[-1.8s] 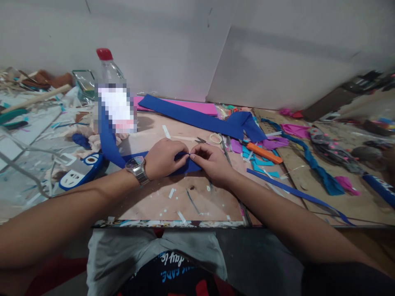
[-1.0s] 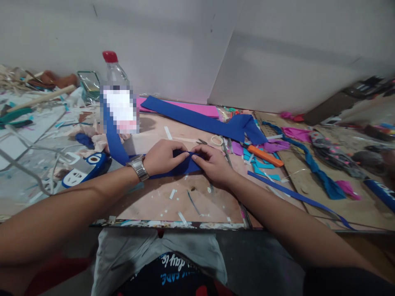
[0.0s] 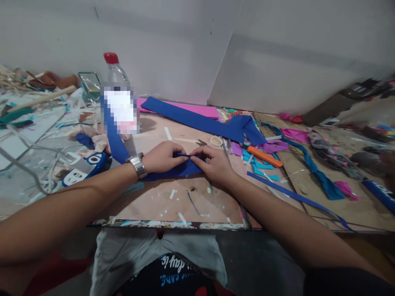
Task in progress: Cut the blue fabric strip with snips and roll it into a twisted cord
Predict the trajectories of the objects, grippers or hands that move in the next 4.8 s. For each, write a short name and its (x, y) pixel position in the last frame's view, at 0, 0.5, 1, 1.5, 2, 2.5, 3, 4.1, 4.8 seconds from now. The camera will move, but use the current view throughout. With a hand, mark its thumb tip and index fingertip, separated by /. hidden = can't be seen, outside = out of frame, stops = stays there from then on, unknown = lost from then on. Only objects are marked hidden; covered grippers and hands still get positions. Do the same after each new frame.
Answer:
long blue fabric strip: (125, 160) (123, 157) (123, 157) (124, 158) (124, 159) (128, 160) (131, 156) (134, 153) (134, 153)

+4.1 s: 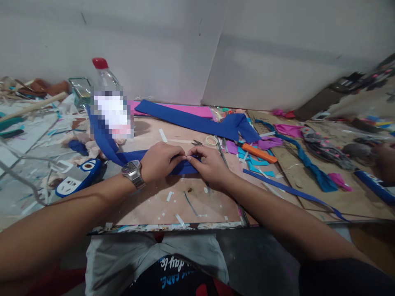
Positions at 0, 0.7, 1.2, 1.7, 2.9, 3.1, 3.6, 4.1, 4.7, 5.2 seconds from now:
left hand: (186, 158)/(183, 158) (185, 157)/(183, 160) (185, 159)/(184, 160) (183, 156)/(182, 158) (177, 153)/(179, 155) (176, 155)/(179, 155) (182, 160)/(181, 163) (177, 161)/(180, 166) (183, 159)/(177, 166) (184, 157)/(181, 163)

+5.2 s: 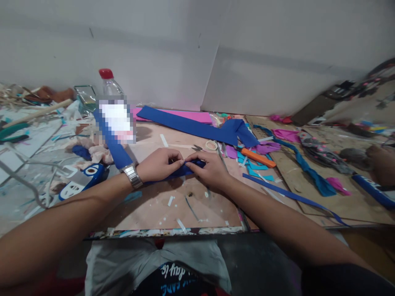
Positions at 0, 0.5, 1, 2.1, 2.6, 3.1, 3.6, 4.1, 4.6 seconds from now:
long blue fabric strip: (125, 161) (125, 165) (125, 165) (128, 161) (126, 158) (125, 159) (121, 159) (172, 159) (167, 151)
left hand: (185, 162)/(182, 168) (184, 162)/(182, 167) (184, 163)/(182, 167) (182, 162)/(181, 163) (183, 165)/(181, 168) (181, 165)/(181, 170) (172, 160)/(177, 163) (164, 150)/(164, 151) (158, 145)/(158, 146)
right hand: (187, 163)/(184, 162) (187, 163)/(184, 162) (187, 164)/(185, 163) (190, 162)/(189, 165) (188, 163)/(186, 165) (187, 164)/(183, 163) (189, 160)/(186, 159) (194, 152)/(192, 151) (201, 145)/(199, 144)

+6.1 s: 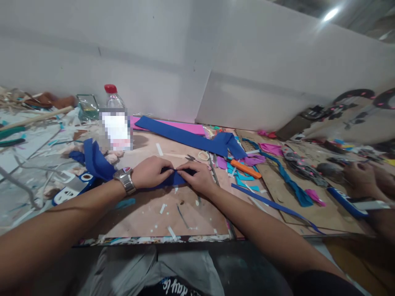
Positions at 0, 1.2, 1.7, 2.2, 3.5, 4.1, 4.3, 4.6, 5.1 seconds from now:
long blue fabric strip: (109, 173) (107, 174) (108, 174) (124, 167) (115, 171) stops
left hand: (172, 171)/(173, 173) (175, 168)/(170, 176) (177, 171)/(173, 176) (176, 171)/(172, 175) (171, 173)/(172, 174) (172, 173)/(171, 177) (174, 174)/(172, 178) stops

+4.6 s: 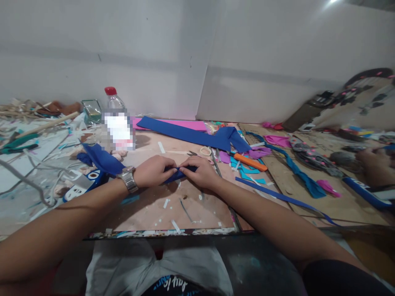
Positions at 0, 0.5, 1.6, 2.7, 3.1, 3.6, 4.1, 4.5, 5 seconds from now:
long blue fabric strip: (117, 169) (117, 167) (118, 166) (123, 165) (125, 165) (168, 164) (171, 162) (168, 156) (147, 157)
left hand: (177, 170)/(174, 175) (172, 171)/(173, 177) (178, 167)/(174, 173) (177, 168)/(174, 172) (170, 164)/(169, 166) (160, 157)/(159, 160) (166, 161)/(165, 158) (164, 155)/(167, 151) (184, 160)/(184, 172)
right hand: (180, 169)/(178, 169) (179, 169)/(175, 169) (179, 169)/(178, 169) (181, 169)/(181, 170) (185, 164)/(185, 166) (185, 162)/(185, 164) (186, 158)/(185, 158) (189, 154)/(188, 154) (194, 150)/(192, 149)

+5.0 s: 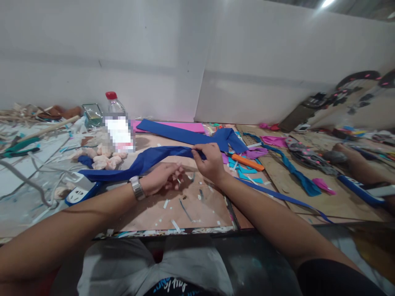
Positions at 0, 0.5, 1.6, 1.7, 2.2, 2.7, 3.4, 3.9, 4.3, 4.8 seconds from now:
long blue fabric strip: (147, 159) (140, 151) (139, 145) (139, 148) (138, 157) (140, 153) (140, 155) (134, 153) (133, 155) (168, 162)
left hand: (183, 161)/(183, 173) (155, 142)/(170, 152) (167, 153)/(167, 154) (166, 153)/(168, 152) (171, 159)/(173, 165) (173, 163)/(174, 162) (184, 185)/(179, 194) (175, 173)/(178, 172) (165, 164)/(166, 166) (160, 161)/(161, 160)
right hand: (192, 152)/(190, 150) (191, 157)/(190, 157) (190, 157)/(189, 157) (189, 157)/(188, 158) (185, 158)/(185, 160) (184, 160)/(184, 162) (188, 159)/(188, 161) (184, 171)/(182, 171) (189, 166)/(188, 167) (196, 157)/(195, 159)

